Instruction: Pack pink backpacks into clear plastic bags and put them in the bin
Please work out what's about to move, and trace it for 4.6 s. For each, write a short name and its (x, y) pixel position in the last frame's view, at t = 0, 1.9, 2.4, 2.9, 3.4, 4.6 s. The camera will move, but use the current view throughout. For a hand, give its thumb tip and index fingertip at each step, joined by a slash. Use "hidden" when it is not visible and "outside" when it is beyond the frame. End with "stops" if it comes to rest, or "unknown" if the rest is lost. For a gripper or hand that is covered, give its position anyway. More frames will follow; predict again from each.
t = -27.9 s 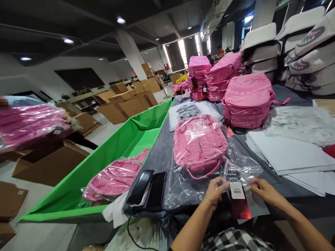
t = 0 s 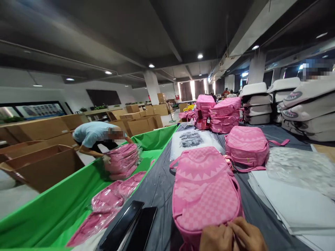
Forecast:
pink backpack: (205, 192) (215, 190) (212, 191) (211, 187) (210, 192) (218, 201)
right hand: (233, 237)/(225, 225) outside outside (239, 249)/(229, 246) (246, 228)/(242, 236) outside

